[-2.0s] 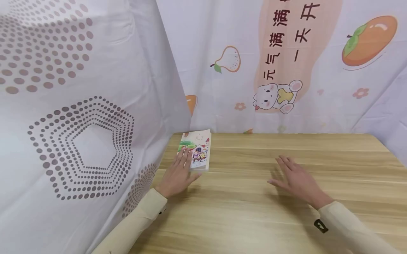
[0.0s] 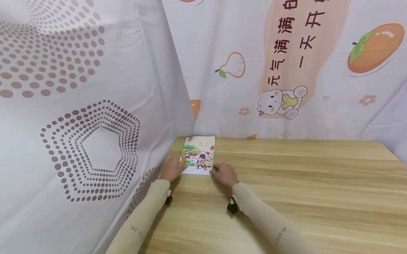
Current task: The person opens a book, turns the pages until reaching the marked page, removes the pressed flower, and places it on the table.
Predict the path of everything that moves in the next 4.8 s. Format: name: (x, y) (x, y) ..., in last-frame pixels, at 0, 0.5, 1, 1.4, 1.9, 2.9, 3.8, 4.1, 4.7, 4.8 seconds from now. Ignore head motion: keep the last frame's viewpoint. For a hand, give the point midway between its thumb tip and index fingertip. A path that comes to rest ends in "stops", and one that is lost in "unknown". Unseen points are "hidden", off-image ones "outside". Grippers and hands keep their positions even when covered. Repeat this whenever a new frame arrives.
illustrated paperback book: (197, 155) (197, 155) (204, 160) (215, 166) (232, 178) (237, 181) (238, 180) (237, 181) (233, 181) (228, 180)
left hand: (181, 170) (180, 170) (188, 179) (199, 186) (215, 194) (233, 205) (233, 198) (230, 194) (222, 196) (217, 197)
right hand: (210, 172) (208, 174) (218, 176) (230, 184) (251, 199) (253, 207) (257, 191) (253, 205) (257, 207) (257, 207)

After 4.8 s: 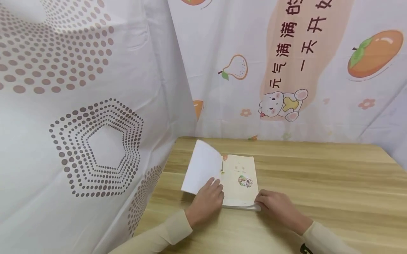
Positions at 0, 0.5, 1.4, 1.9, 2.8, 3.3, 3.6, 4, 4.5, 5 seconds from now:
left hand: (218, 197) (223, 205) (218, 194) (220, 196) (227, 204) (221, 191) (221, 193) (221, 198) (226, 205) (225, 202)
right hand: (257, 207) (257, 206) (256, 202) (256, 209) (255, 203) (255, 195) (255, 205) (257, 209) (257, 206) (256, 198)

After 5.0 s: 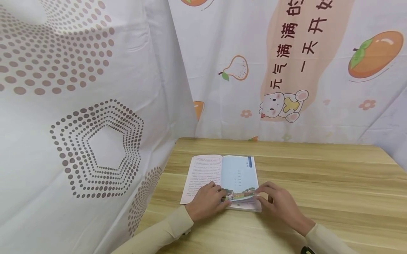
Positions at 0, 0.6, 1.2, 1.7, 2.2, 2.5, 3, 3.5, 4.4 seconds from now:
left hand: (226, 203) (221, 195) (223, 201) (227, 206) (224, 201) (222, 196) (217, 199) (221, 201) (223, 202)
right hand: (256, 199) (256, 209) (258, 207) (257, 205) (258, 194) (258, 200) (258, 211) (259, 209) (258, 195)

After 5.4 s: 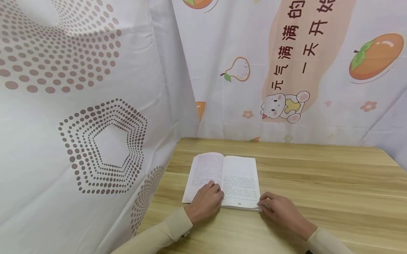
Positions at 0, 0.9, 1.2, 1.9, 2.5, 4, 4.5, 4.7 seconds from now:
left hand: (220, 200) (227, 205) (227, 204) (219, 194) (221, 201) (221, 192) (221, 198) (222, 201)
right hand: (260, 210) (258, 205) (257, 202) (258, 209) (260, 208) (258, 203) (259, 210) (260, 208)

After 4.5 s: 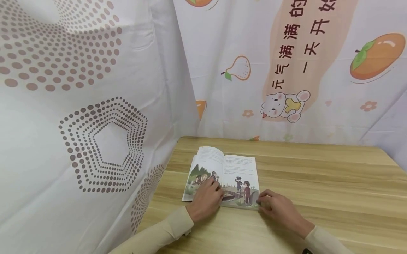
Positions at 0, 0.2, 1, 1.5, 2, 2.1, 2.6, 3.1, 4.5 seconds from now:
left hand: (221, 197) (222, 200) (228, 203) (221, 195) (220, 197) (220, 199) (224, 203) (227, 205) (220, 197)
right hand: (258, 209) (260, 208) (258, 202) (258, 199) (259, 210) (259, 210) (260, 208) (258, 206) (259, 210)

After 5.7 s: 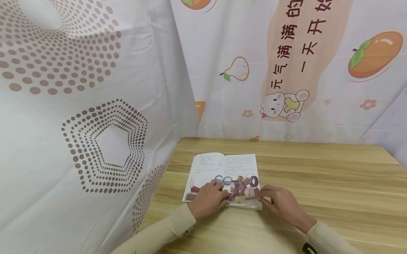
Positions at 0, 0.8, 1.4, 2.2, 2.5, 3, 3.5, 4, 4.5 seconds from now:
left hand: (228, 202) (219, 191) (220, 198) (227, 204) (227, 204) (226, 201) (219, 191) (221, 196) (227, 204)

